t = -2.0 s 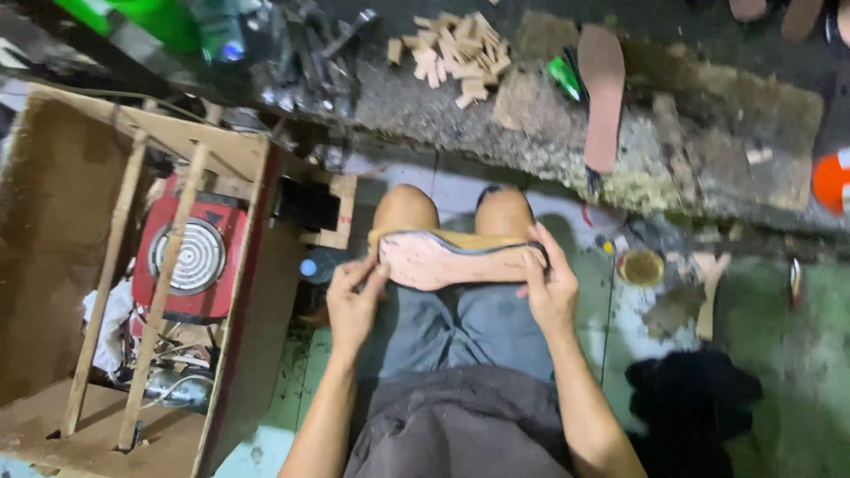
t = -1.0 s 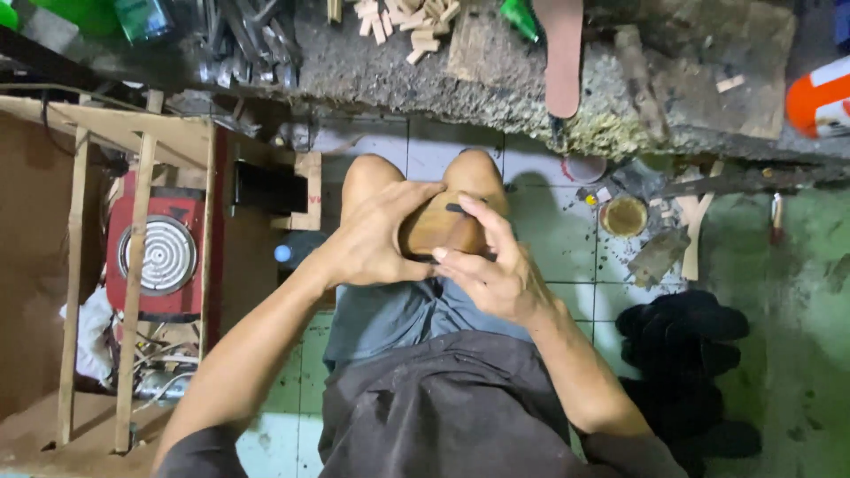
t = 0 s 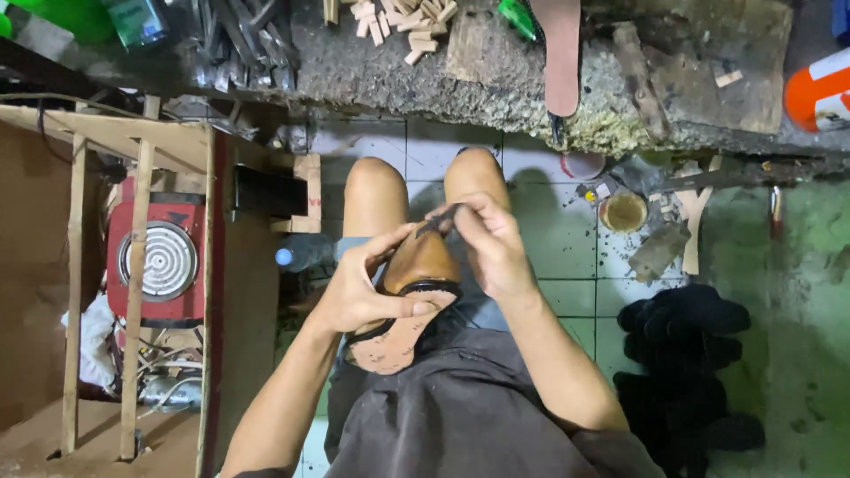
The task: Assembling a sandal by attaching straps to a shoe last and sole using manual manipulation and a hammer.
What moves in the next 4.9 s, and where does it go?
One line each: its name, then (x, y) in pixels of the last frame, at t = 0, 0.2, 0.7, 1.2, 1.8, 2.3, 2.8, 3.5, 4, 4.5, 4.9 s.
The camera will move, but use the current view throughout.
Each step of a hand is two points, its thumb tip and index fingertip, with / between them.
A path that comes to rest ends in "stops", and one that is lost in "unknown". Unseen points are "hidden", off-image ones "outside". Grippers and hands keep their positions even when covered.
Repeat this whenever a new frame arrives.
wooden shoe last with sandal sole: (409, 299) (412, 297) (405, 281) (385, 275) (391, 240) (406, 247) (457, 317) (475, 303) stops
short thin black strap: hidden hidden hidden hidden hidden hidden hidden hidden (561, 65) (567, 155) (486, 198)
pink insole: (560, 53) (560, 53) (560, 53) (560, 53) (560, 53) (560, 53) (560, 53) (611, 1) (630, 71) stops
left hand: (427, 316)/(418, 227) (444, 312)/(429, 233) (428, 262)/(390, 203) (436, 307)/(468, 246) (372, 223)/(379, 174) (404, 247)/(401, 186) (452, 297)/(481, 280) (479, 264)/(453, 239) (557, 92)/(565, 64) (548, 146)/(552, 105) (478, 185)/(482, 172)
right hand: (457, 210)/(444, 204) (471, 214)/(469, 220) (443, 265)/(442, 263) (464, 262)/(464, 266) (412, 329)/(461, 263) (437, 317)/(470, 276) (471, 253)/(480, 195) (632, 36)/(657, 15) (584, 63)/(581, 50) (601, 215)/(598, 198) (522, 252)/(516, 238)

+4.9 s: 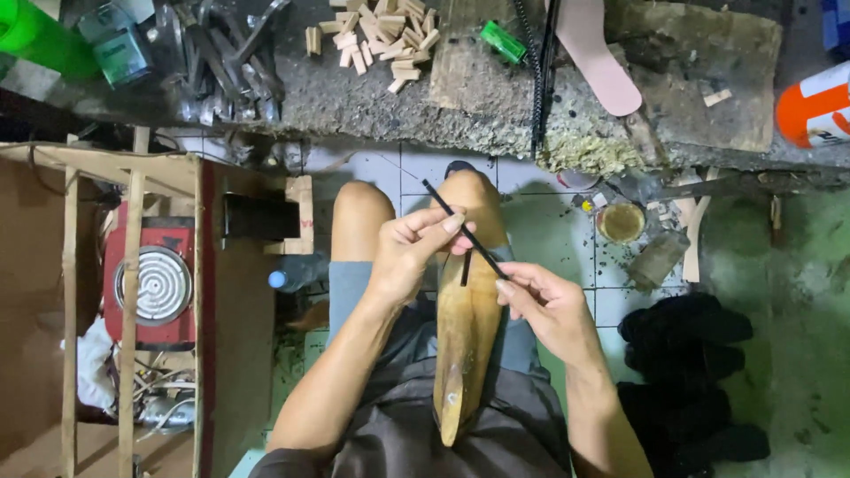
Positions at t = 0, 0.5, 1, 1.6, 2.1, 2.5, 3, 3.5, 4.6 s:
wooden shoe last with sandal sole: (464, 339) (464, 339) (464, 339) (462, 350) (471, 357) (466, 358) (457, 363) (430, 369) (415, 392)
short thin black strap: (467, 232) (462, 288) (467, 297) (463, 310) (474, 317) (467, 320) (457, 327) (438, 337) (416, 363)
left hand: (459, 222)/(464, 207) (438, 276)/(439, 283) (431, 289)/(430, 288) (418, 294)/(422, 306) (425, 308)/(430, 308) (427, 301)/(434, 302) (424, 310)/(435, 304) (417, 345)/(404, 294) (411, 378)/(397, 306)
right hand: (506, 286)/(500, 271) (503, 303)/(501, 298) (503, 302)/(507, 299) (504, 303)/(506, 295) (510, 312)/(516, 304) (503, 320)/(508, 311) (496, 324)/(500, 317) (469, 329)/(472, 318) (446, 328)/(437, 331)

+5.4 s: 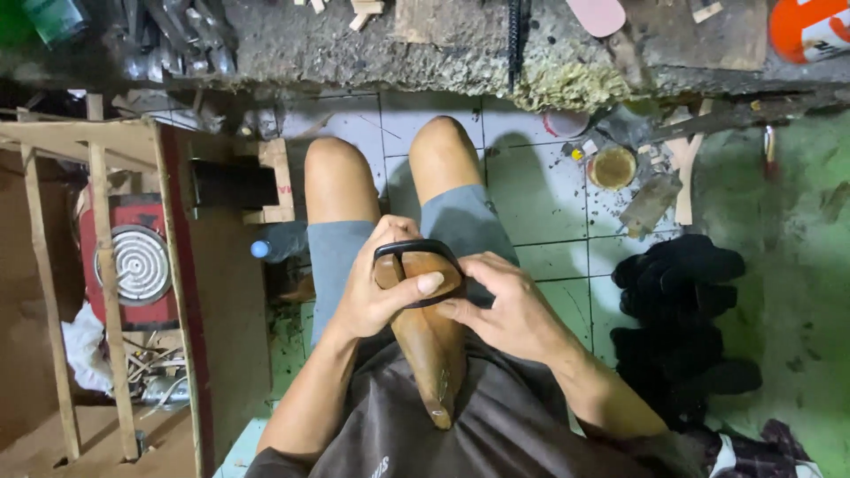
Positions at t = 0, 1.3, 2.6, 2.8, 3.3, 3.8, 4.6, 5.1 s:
wooden shoe last with sandal sole: (428, 325) (465, 285) (465, 285) (465, 285) (465, 285) (465, 285) (469, 313) (458, 319)
short thin black strap: (428, 300) (473, 234) (473, 234) (473, 234) (473, 234) (473, 234) (477, 272) (466, 282)
braided black strap: (513, 42) outside outside (486, 28) (462, 165) (468, 239) (475, 281) (464, 291)
left hand: (436, 279)/(420, 252) (448, 176)/(443, 174) outside outside (420, 133)/(431, 150) (437, 219)/(433, 230) (433, 253)/(437, 264) (426, 253)/(432, 268)
right hand: (441, 298)/(445, 277) outside (553, 51)/(549, 50) (533, 112)/(542, 100) (519, 198)/(522, 188) (519, 262)/(509, 259) (513, 278)/(524, 280) (507, 285)/(516, 284)

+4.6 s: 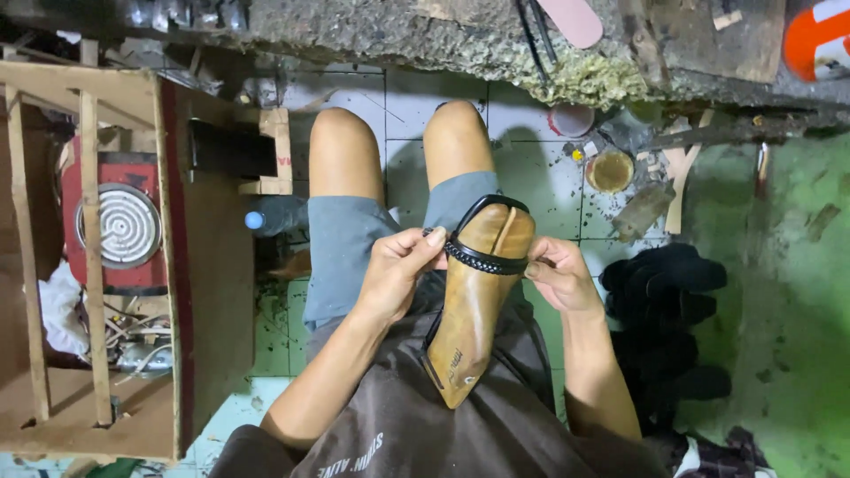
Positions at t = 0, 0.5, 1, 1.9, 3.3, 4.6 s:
wooden shoe last with sandal sole: (475, 295) (464, 300) (455, 311) (447, 303) (418, 177) (425, 158)
short thin black strap: (487, 255) (475, 263) (460, 291) (453, 269) (465, 159) (446, 128)
braided black strap: (483, 264) (474, 272) (460, 300) (448, 284) (448, 178) (420, 140)
wooden-handled hammer: (647, 42) (647, 42) (647, 42) (647, 42) (647, 42) (606, 110)
left hand: (442, 233)/(444, 245) (434, 233)/(439, 248) (422, 261)/(424, 259) (423, 249)/(431, 259) (435, 207)/(440, 177) (422, 204)/(401, 138)
right hand: (519, 265)/(529, 268) (513, 271)/(523, 271) (505, 289)/(513, 285) (486, 291)/(491, 295) (448, 215)/(447, 232) (572, 150)/(560, 156)

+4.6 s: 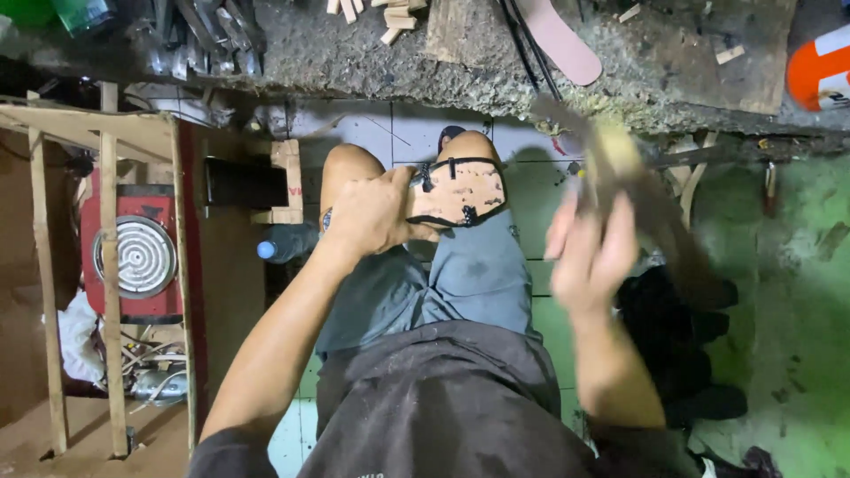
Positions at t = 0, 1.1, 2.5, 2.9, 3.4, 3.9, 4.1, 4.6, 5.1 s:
wooden shoe last with sandal sole: (432, 197) (432, 201) (424, 170) (412, 229) (412, 223) (473, 319) stops
short thin black strap: (452, 169) hidden hidden (391, 172) (390, 170) (482, 265) stops
braided black strap: (426, 177) (433, 185) (445, 173) (393, 189) (394, 183) (478, 275) stops
long thin black strap: (521, 56) (521, 56) (521, 56) (521, 56) (521, 56) (516, 12) (522, 27) (522, 37) (486, 106)
long thin black strap: (537, 53) (537, 53) (537, 53) (537, 53) (525, 15) outside outside outside outside
wooden-handled hammer: (608, 166) (507, 202) (669, 74) (692, 102) stops
pink insole: (560, 42) (560, 42) (560, 42) (560, 42) (560, 42) (560, 42) (560, 42) (560, 42) outside
left hand: (429, 239)/(408, 175) (439, 245)/(414, 182) (453, 199)/(407, 125) (318, 165)/(404, 123) (358, 187)/(419, 175) (459, 269)/(471, 283) (459, 238)/(448, 234) (515, 2)/(518, 8) (462, 124)/(467, 138)
right hand: (576, 198)/(564, 203) (499, 218)/(496, 233) (627, 106)/(642, 96) (436, 322)/(469, 254) (452, 322)/(451, 251) (524, 41)/(531, 33) (511, 43)/(522, 31) (528, 21)/(528, 31) (515, 6)/outside

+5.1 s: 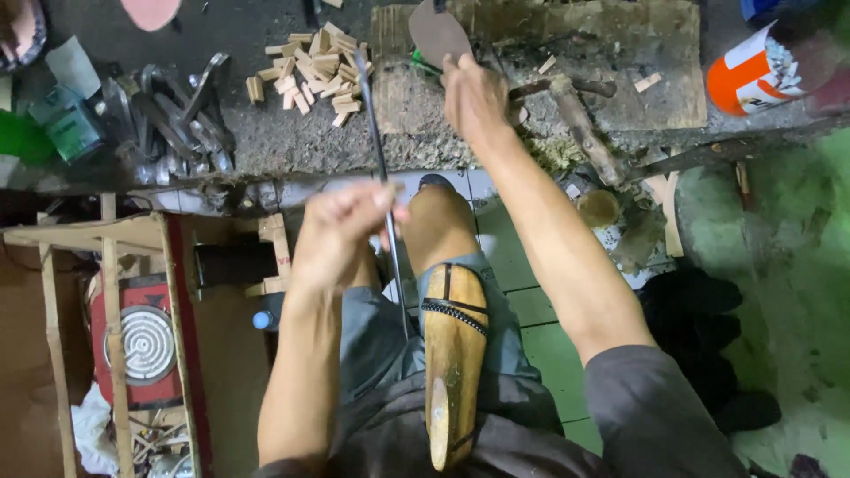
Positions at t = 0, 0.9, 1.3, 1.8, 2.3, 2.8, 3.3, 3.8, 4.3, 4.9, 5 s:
wooden shoe last with sandal sole: (454, 358) (454, 358) (454, 358) (454, 358) (454, 358) (461, 352) (461, 357) (459, 360) (449, 372) (410, 253) (401, 256)
short thin black strap: (458, 304) (458, 304) (458, 304) (458, 304) (458, 304) (468, 301) (467, 304) (464, 306) (460, 311) (459, 217) (452, 222)
braided black strap: (456, 315) (456, 315) (456, 315) (456, 315) (456, 315) (462, 311) (463, 313) (460, 315) (457, 325) (445, 233) (436, 236)
long thin black strap: (384, 186) (388, 295) (447, 328) (454, 341) (458, 365) (458, 370) (458, 376) (456, 377) (446, 393) (379, 278) (370, 280)
long thin black strap: (432, 66) (487, 154) stops
pink insole: (442, 37) (489, 150) stops
left hand: (393, 192)/(402, 202) (408, 274)/(405, 271) (419, 310)/(421, 322) (420, 315)/(422, 320) (412, 359)/(409, 375) (424, 393)/(431, 393) (424, 394)/(434, 393) (429, 400)/(442, 396) (437, 409)/(452, 398) (390, 319)/(378, 279) (381, 304)/(374, 269)
right hand: (448, 75)/(451, 58) (476, 324)/(465, 318) (495, 339)/(494, 350) (497, 353)/(505, 366) (494, 376)/(495, 393) (488, 385)/(494, 399) (486, 391)/(482, 392) (481, 402)/(468, 391) (481, 411)/(450, 391) (405, 284)/(407, 288) (395, 280)/(395, 283)

